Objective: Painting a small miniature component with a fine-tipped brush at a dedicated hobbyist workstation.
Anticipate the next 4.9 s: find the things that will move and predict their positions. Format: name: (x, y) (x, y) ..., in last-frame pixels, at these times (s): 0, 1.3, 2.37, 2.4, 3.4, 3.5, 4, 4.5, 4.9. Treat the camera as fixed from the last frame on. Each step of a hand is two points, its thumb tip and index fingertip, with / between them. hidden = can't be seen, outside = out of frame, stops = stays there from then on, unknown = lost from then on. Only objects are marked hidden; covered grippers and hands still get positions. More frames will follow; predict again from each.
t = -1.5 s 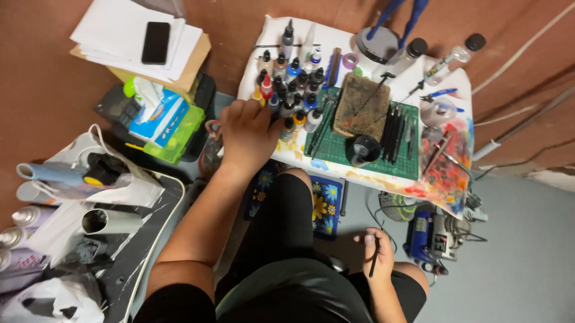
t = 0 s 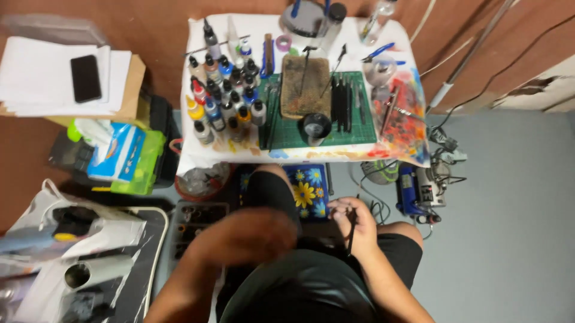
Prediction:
black fine-tipped paintbrush: (351, 230) (351, 225) (349, 237) (349, 237) (357, 232) (356, 233) (356, 229) (375, 227) (379, 222)
red paint dropper bottle: hidden (286, 220) (316, 220) (316, 220) (318, 219) (319, 218) (317, 216) (291, 138) (293, 121)
black bottle cap: hidden hidden (328, 215) (328, 216) (338, 214) (339, 214) (339, 212) (365, 208) (367, 204)
left hand: (267, 256)/(281, 255) (295, 228)/(302, 218) (324, 228)/(324, 205) (325, 229)/(324, 207) (333, 231)/(329, 206) (333, 230)/(329, 205) (330, 228)/(327, 205) (292, 147)/(293, 126) (290, 128)/(296, 109)
right hand: (338, 213)/(341, 202) (337, 209)/(339, 207) (331, 210)/(330, 219) (332, 210)/(330, 220) (334, 221)/(337, 205) (334, 216)/(332, 205) (336, 215)/(336, 206) (361, 210)/(365, 200) (365, 208)/(371, 200)

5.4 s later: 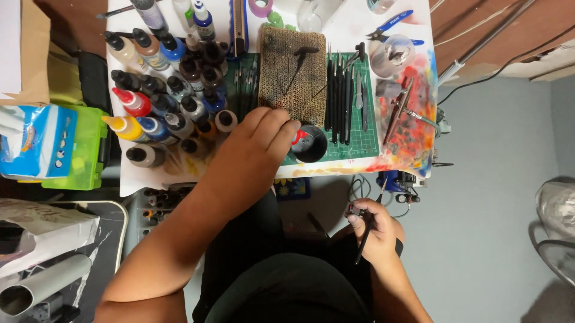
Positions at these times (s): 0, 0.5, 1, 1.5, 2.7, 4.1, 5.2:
black fine-tipped paintbrush: (367, 231) (369, 233) (371, 234) (372, 234) (373, 236) (342, 157) (343, 158)
red paint dropper bottle: (296, 137) hidden hidden hidden hidden (282, 134) (286, 139)
black bottle cap: (356, 212) (358, 213) (359, 213) (360, 213) (360, 214) (322, 132) (328, 133)
left hand: (279, 142)/(295, 121) (288, 137)/(300, 124) (290, 135)/(301, 127) (298, 130)/(298, 131) (300, 130)/(297, 135) (280, 142)/(284, 119) (275, 143)/(288, 124)
right hand: (353, 217)/(357, 206) (355, 218)/(360, 208) (357, 218)/(361, 209) (357, 219)/(362, 209) (357, 220)/(363, 210) (320, 138)/(329, 125) (322, 139)/(331, 127)

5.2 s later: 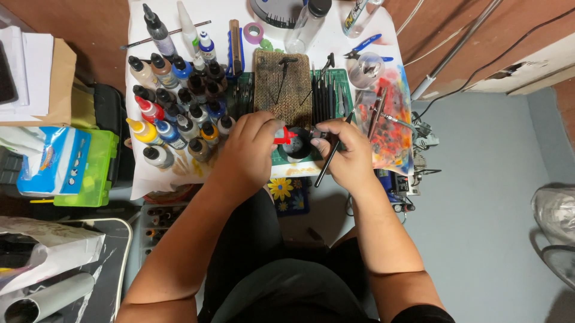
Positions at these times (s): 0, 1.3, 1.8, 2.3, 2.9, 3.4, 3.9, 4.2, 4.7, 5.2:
black fine-tipped paintbrush: (332, 154) (357, 239) (344, 246) (334, 244) (353, 226) (327, 106) (316, 104) (330, 111) (325, 249) (359, 156)
red paint dropper bottle: (280, 136) (305, 216) (303, 226) (303, 231) (198, 194) (188, 166) (183, 158) stops
black bottle cap: (317, 134) (332, 217) (326, 225) (322, 224) (201, 189) (184, 159) (177, 153) stops
miniature part on a clip stick: (330, 61) (330, 61) (330, 61) (330, 61) (330, 61) (330, 61) (333, 59) (353, 53) (316, 245) (255, 211)
left hand: (271, 138)/(281, 123) (309, 220)/(313, 199) (311, 231)/(309, 208) (307, 238)/(305, 218) (213, 192)/(197, 183) (198, 167)/(171, 160) (190, 168)/(183, 175) (207, 187)/(208, 194) (309, 221)/(314, 228) (272, 208)/(278, 210)
right hand: (312, 139)/(319, 128) (333, 220)/(330, 207) (324, 227)/(325, 220) (322, 228)/(319, 217) (345, 197)/(338, 197) (316, 91)/(326, 76) (311, 84)/(306, 82) (325, 84)/(320, 79) (308, 231)/(303, 234) (337, 146)/(341, 143)

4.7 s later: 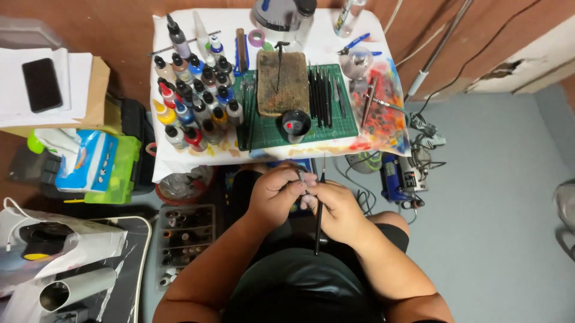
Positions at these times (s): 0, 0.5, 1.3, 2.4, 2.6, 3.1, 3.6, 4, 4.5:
black fine-tipped paintbrush: (320, 211) (350, 131) (331, 111) (329, 111) (329, 112) (334, 107) (347, 102) (346, 104) (326, 108)
miniature part on a clip stick: (300, 175) (252, 165) (256, 155) stops
left hand: (302, 179)/(308, 187) (272, 181)/(278, 183) (271, 181)/(271, 185) stops
right hand: (304, 195)/(300, 199) (329, 125)/(333, 121) (313, 116)/(312, 113) (311, 118)/(310, 115) (312, 118)/(310, 114) (316, 113)/(315, 111) (339, 100)/(339, 102) (330, 106)/(330, 106) (310, 112)/(311, 113)

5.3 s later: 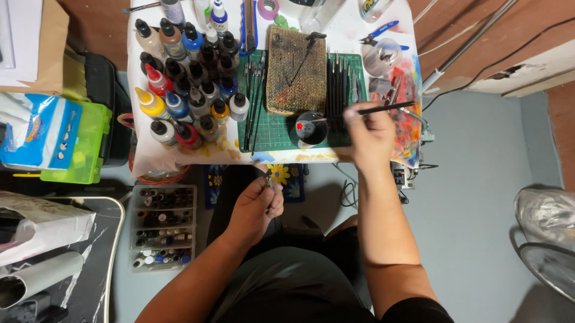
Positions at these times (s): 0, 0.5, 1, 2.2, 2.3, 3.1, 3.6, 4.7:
black fine-tipped paintbrush: (368, 110) (373, 115) (443, 273) outside outside outside outside outside
miniature part on a clip stick: (269, 176) (268, 177) (344, 204) (373, 226) (372, 224) (368, 230) stops
left hand: (271, 188)/(279, 189) (268, 185)/(282, 187) (344, 214)/(355, 230) (371, 235)/(381, 247) (371, 235)/(382, 245) (370, 244)/(378, 249) stops
right hand: (351, 109)/(350, 108) (369, 112)/(368, 113) (446, 283)/(437, 262) (418, 301)/(413, 284) (430, 309)/(420, 290) (419, 315)/(409, 297) (415, 311)/(406, 295) (421, 307)/(410, 292)

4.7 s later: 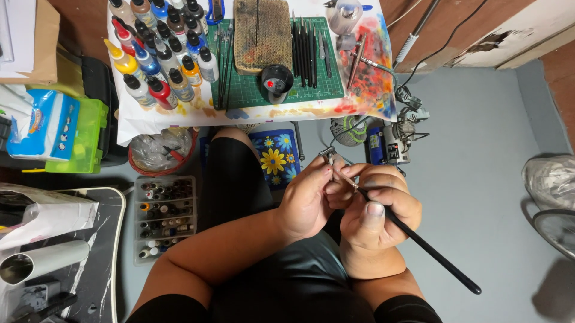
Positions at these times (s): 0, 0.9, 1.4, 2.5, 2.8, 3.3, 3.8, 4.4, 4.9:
black fine-tipped paintbrush: (403, 228) (387, 223) (384, 222) (380, 220) stops
right hand: (373, 204)/(368, 200) (354, 191)/(354, 187) (351, 188)/(352, 185) stops

